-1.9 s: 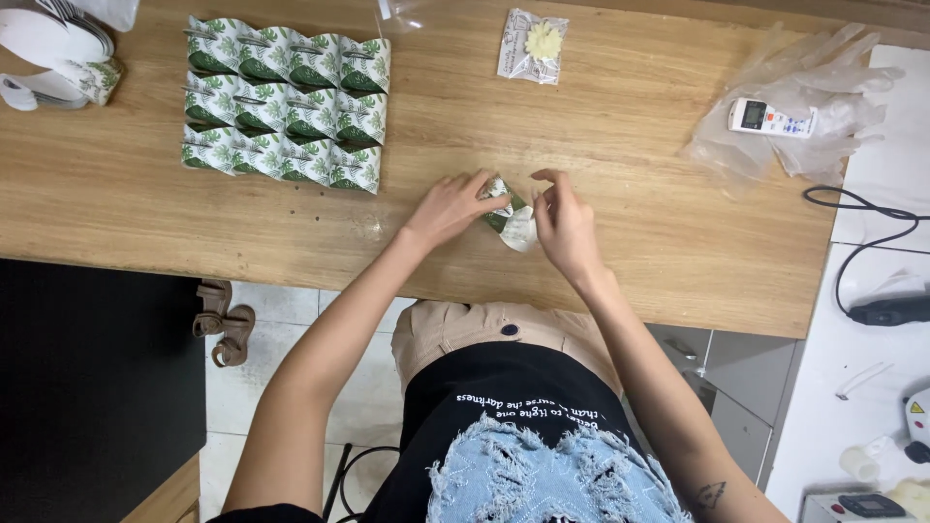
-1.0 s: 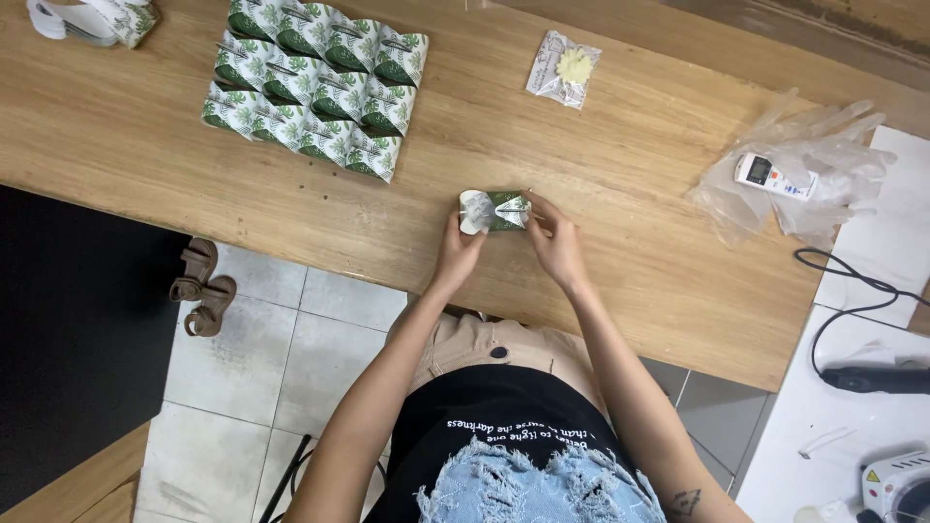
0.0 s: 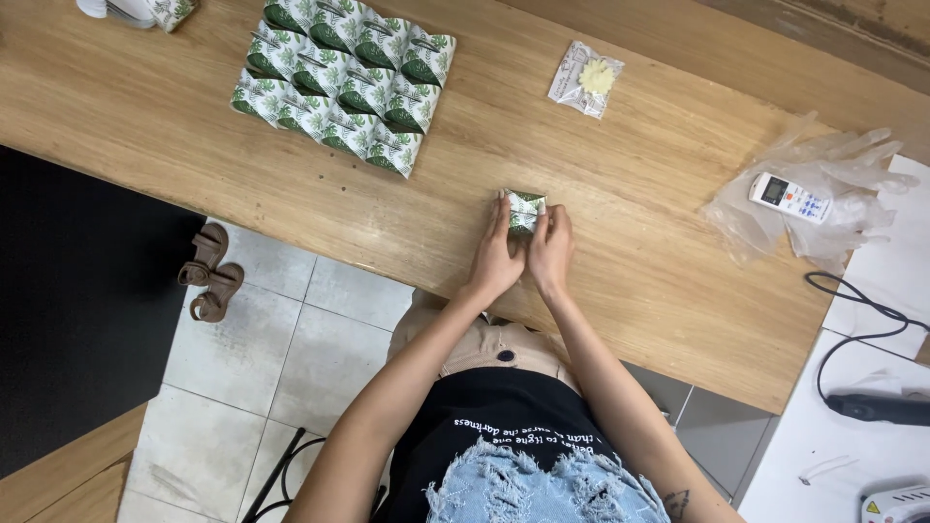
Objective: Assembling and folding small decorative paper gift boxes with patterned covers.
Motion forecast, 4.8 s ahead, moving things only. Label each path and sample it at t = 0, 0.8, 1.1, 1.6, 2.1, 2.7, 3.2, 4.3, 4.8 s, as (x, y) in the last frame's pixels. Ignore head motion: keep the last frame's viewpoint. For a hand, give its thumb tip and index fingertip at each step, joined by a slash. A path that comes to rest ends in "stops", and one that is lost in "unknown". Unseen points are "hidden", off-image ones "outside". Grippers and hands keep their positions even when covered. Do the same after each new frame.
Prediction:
green leaf-patterned paper gift box: (523, 214) (528, 208) (535, 215) (536, 236) (357, 247) (259, 165) (267, 166) (243, 174) (243, 174)
left hand: (522, 240)/(500, 194) (505, 217)/(517, 193) (520, 213)/(530, 200) (520, 233)/(528, 224) (341, 269)/(348, 249) (255, 178)/(260, 168) (258, 192)/(253, 161) (142, 60)/(96, 18) (116, 35)/(80, 6)
right hand: (544, 209)/(542, 218) (540, 214)/(540, 216) (542, 214)/(543, 218) (569, 240)/(562, 251) (521, 247)/(517, 254) (316, 217)/(334, 206) (310, 212)/(328, 185) (293, 235)/(312, 204) (296, 240)/(310, 212)

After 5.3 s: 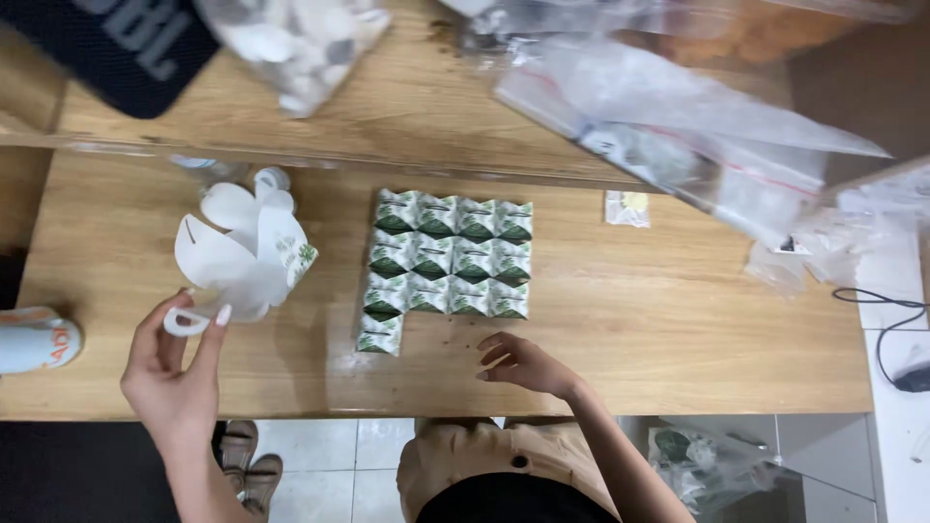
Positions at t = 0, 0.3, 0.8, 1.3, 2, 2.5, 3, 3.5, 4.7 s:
green leaf-patterned paper gift box: (244, 257) (521, 289) (635, 323) (629, 307) (614, 301) stops
packet with a pale yellow flower: (628, 208) (628, 208) (590, 198) (622, 213) (697, 321) (688, 303) (696, 320) (687, 318) (619, 327)
left hand: (225, 321)/(186, 296) (497, 346)/(480, 306) (617, 351)/(604, 323) (622, 328)/(593, 291) (661, 311)/(657, 309) (663, 306)/(657, 298) (665, 322)/(660, 313) (653, 313)/(651, 318) (589, 338)/(582, 338)
right hand: (489, 374)/(484, 348) (606, 306)/(596, 297) (595, 187)/(622, 181) (624, 212)/(623, 205) (705, 306)/(691, 324) (693, 293)/(676, 307) (704, 313)/(682, 320) (690, 321)/(676, 311) (620, 325)/(610, 316)

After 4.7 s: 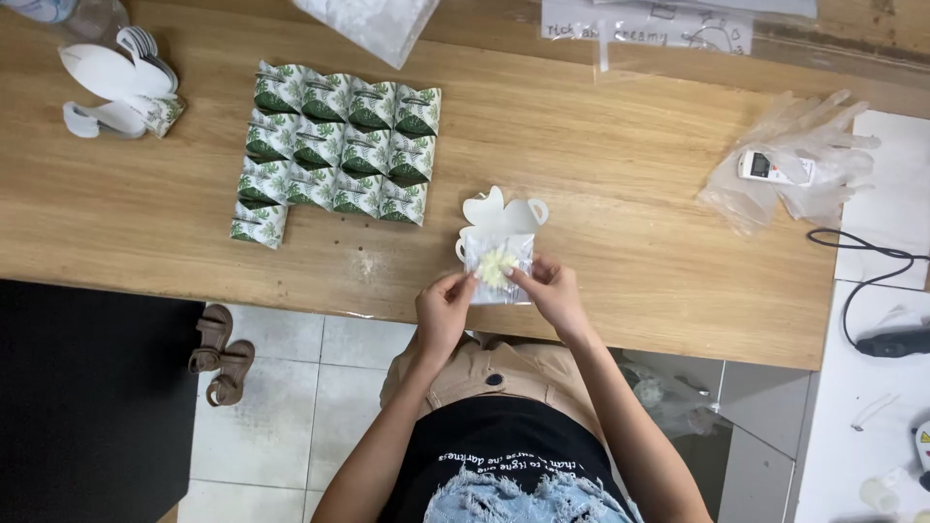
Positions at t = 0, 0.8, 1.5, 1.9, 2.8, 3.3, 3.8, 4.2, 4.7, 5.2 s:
green leaf-patterned paper gift box: (500, 225) (497, 231) (499, 233) (502, 232) (498, 230) (504, 228) (497, 221) (493, 224) (496, 227) (505, 261)
packet with a pale yellow flower: (498, 269) (504, 225) (501, 233) (501, 235) (500, 230) (504, 226) (500, 225) hidden hidden hidden
left hand: (475, 279)/(474, 279) (465, 264)/(465, 255) (465, 265)/(464, 256) (465, 269)/(457, 242) (468, 267)/(443, 227) (483, 237)/(454, 244) (493, 244)/(473, 199) (510, 246)/(499, 199) (511, 244)/(504, 204) (465, 257)/(446, 207)
right hand: (512, 268)/(510, 258) (512, 229)/(521, 226) (519, 238)/(535, 241) (531, 241)/(540, 242) (539, 219)/(558, 215) (529, 226)/(540, 220) (522, 235)/(518, 212) (519, 248)/(506, 227) (505, 232)/(508, 227) (519, 258)/(517, 256)

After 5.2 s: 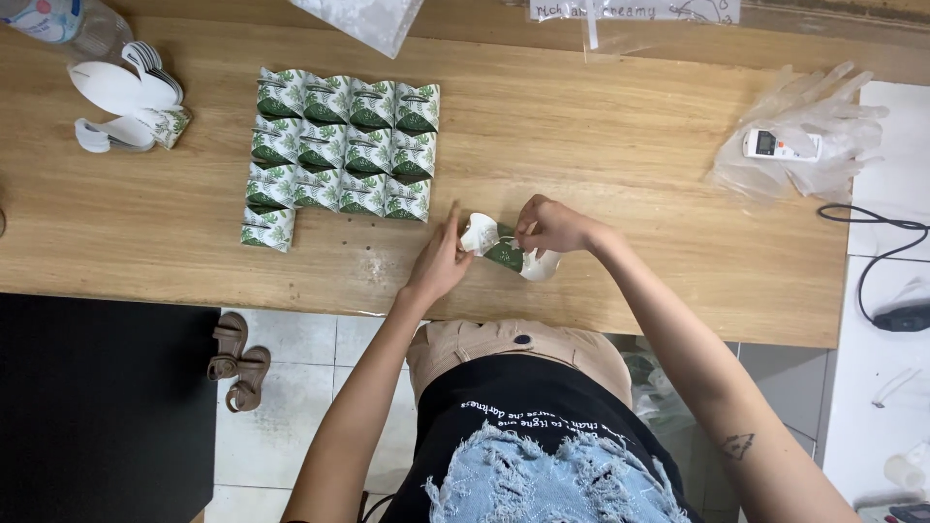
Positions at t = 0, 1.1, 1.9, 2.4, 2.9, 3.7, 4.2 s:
green leaf-patterned paper gift box: (507, 247) (509, 232) (529, 230) (518, 236) (498, 238) (495, 234) (498, 229)
left hand: (467, 246)/(446, 198) (502, 251)/(505, 212) (505, 229)/(522, 223) (472, 257)/(469, 246) (461, 248)/(475, 247) (483, 238)/(474, 226) (489, 241)/(473, 220)
right hand: (520, 243)/(519, 242) (527, 234)/(524, 218) (540, 238)/(548, 222) (528, 235)/(489, 207) (524, 223)/(520, 204) (513, 218)/(509, 207) (517, 212)/(521, 220)

